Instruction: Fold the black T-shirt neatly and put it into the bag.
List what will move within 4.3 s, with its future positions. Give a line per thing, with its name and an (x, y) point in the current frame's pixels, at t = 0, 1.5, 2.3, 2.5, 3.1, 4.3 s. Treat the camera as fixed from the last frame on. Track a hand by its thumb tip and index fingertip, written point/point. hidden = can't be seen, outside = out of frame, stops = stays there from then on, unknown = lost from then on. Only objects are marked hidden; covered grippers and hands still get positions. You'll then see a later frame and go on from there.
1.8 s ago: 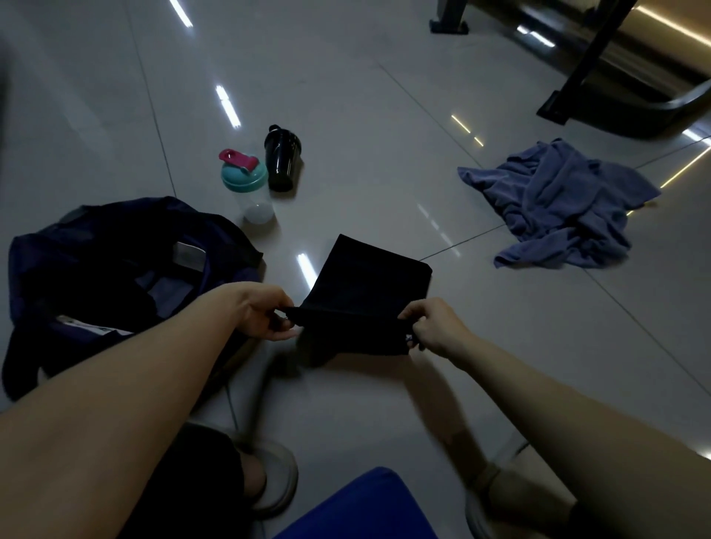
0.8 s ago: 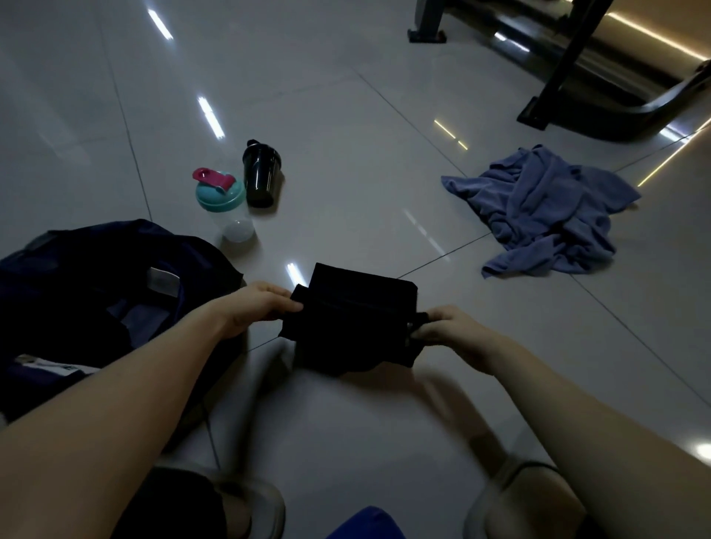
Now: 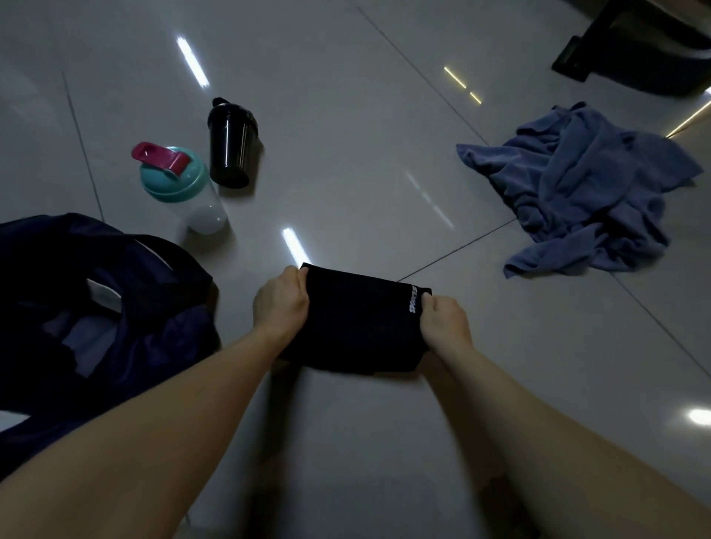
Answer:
black T-shirt: (358, 320) (361, 319) (365, 330) (363, 329) (365, 330) (370, 349)
left hand: (301, 265)/(296, 288) (362, 305)/(346, 269) (355, 316)/(330, 279) (347, 315)/(329, 275) (323, 352)/(284, 343) (361, 334)/(352, 308)
right hand: (427, 293)/(424, 317) (443, 328)/(443, 343) (389, 318)/(402, 282) (386, 316)/(401, 280) (375, 372)/(378, 322) (402, 335)/(422, 335)

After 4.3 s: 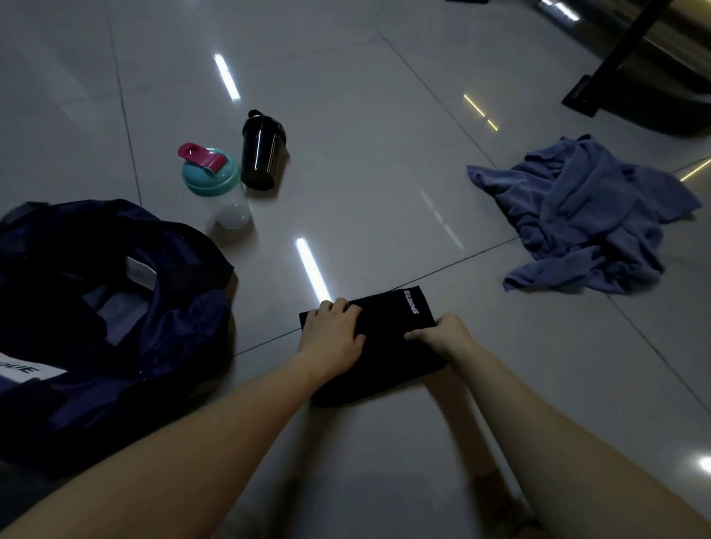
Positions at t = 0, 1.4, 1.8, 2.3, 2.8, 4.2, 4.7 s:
black T-shirt: (372, 345) (373, 332) (369, 336) (370, 333) (377, 336) (128, 226) (21, 220)
left hand: (364, 329)/(358, 306) (346, 373)/(341, 361) (338, 344)/(342, 331) (342, 303)/(332, 315) (381, 336)/(379, 301) (106, 195)/(113, 191) (13, 195)/(21, 183)
right hand: (403, 335)/(422, 337) (397, 377)/(388, 357) (392, 361)/(395, 350) (398, 316)/(409, 342) (404, 320)/(424, 333) (93, 124)/(109, 100) (37, 163)/(72, 147)

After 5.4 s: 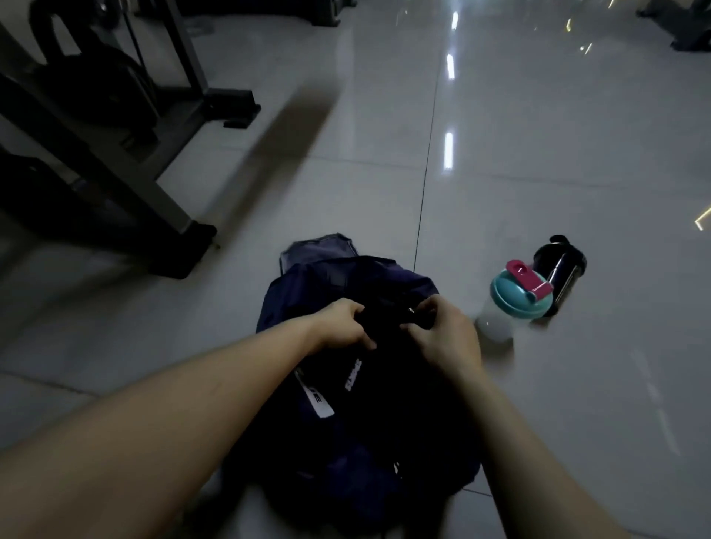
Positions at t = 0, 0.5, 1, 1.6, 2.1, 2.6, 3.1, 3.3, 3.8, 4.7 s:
black T-shirt: (383, 361) (377, 377) (374, 382) (379, 373) (375, 371) (377, 374) (384, 380) (384, 389) (400, 423) (400, 423)
navy duffel bag: (361, 389) (360, 384) (361, 383) (365, 377) (364, 378) (365, 379) (368, 377) (368, 383) (366, 392) (398, 423)
left hand: (373, 347)/(376, 333) (377, 348)/(362, 331) (375, 366)/(375, 321) (393, 372)/(396, 330) (393, 367)/(398, 330) (386, 367)/(398, 332) (403, 417)/(390, 358) (393, 389)/(383, 356) (301, 354)/(286, 320) (335, 345)/(319, 308)
right hand: (403, 324)/(416, 315) (395, 312)/(393, 283) (393, 309)/(387, 283) (424, 333)/(434, 329) (448, 323)/(457, 332) (443, 325)/(449, 335) (449, 367)/(464, 374) (450, 365)/(469, 379) (456, 392)/(470, 399) (486, 392)/(502, 412)

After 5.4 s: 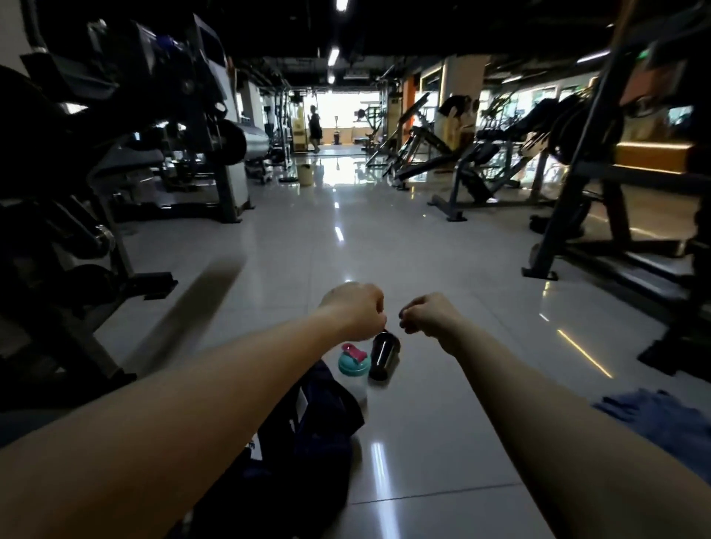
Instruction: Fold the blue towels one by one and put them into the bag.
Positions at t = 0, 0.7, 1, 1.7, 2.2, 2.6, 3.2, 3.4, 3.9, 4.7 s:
blue towel: hidden (664, 463) (664, 463) (654, 460) (643, 386) (669, 282) (628, 308) (626, 326) (568, 352) (585, 305)
left hand: (383, 312)/(380, 310) (585, 343)/(577, 339) (595, 394)/(591, 394) (604, 524)/(598, 499) (637, 355)/(639, 357) (624, 223)/(639, 223) (581, 220)/(588, 234) (570, 225)/(576, 239) (625, 253)/(621, 267) (519, 216)/(533, 205)
right hand: (412, 319)/(405, 322) (660, 332)/(654, 341) (706, 389)/(709, 394) outside/(642, 518) (664, 370)/(670, 358) outside (709, 269)/(704, 266) (707, 266)/(708, 271) (604, 279)/(601, 273) outside

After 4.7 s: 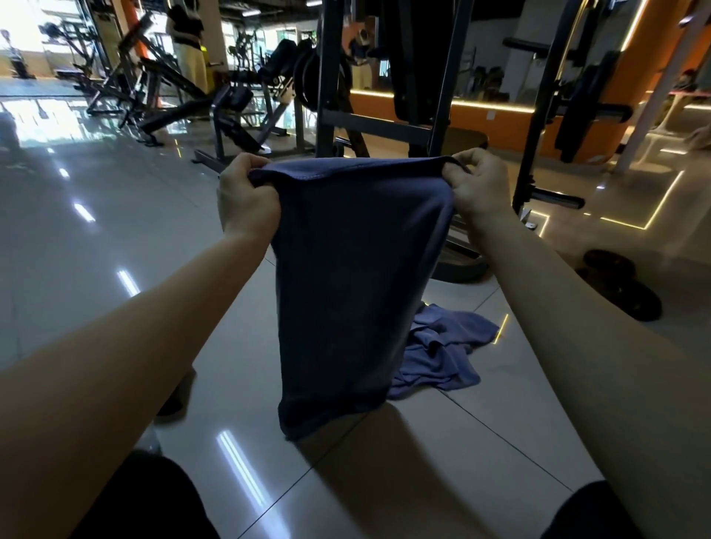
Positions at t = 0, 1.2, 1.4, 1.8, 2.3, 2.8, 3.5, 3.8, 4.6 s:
blue towel: (350, 283) (348, 326) (356, 350) (351, 382) (336, 420) (331, 455) (336, 465) (338, 465) (340, 472)
left hand: (263, 191)/(277, 174) (200, 77)/(210, 104) (253, 148)/(260, 153) (279, 248)/(278, 243) (274, 339)/(282, 339) (257, 495)/(255, 485) (260, 531)/(247, 538) (270, 536)/outside outside
right hand: (443, 163)/(441, 162) (562, 31)/(553, 47) (489, 124)/(475, 127) (423, 231)/(422, 227) (413, 346)/(409, 346) (393, 498)/(404, 487) outside/(407, 537) (410, 534)/(413, 534) outside

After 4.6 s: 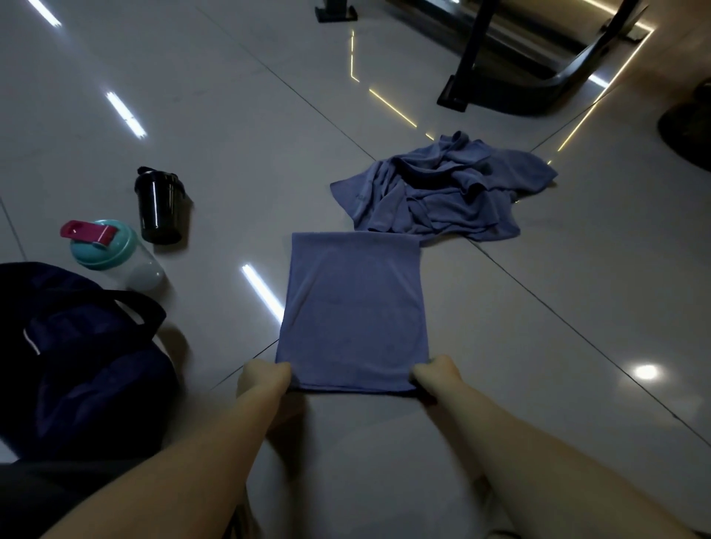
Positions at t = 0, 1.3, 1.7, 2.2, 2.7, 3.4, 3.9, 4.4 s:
blue towel: (354, 313) (392, 162) (458, 160) (385, 169) (441, 184) (451, 98) (606, 20) (621, 31)
left hand: (287, 371)/(280, 377) outside outside outside outside outside (550, 120)/(493, 74) (469, 73)/(463, 69)
right hand: (413, 376)/(420, 376) outside outside outside/(450, 10) outside outside outside outside

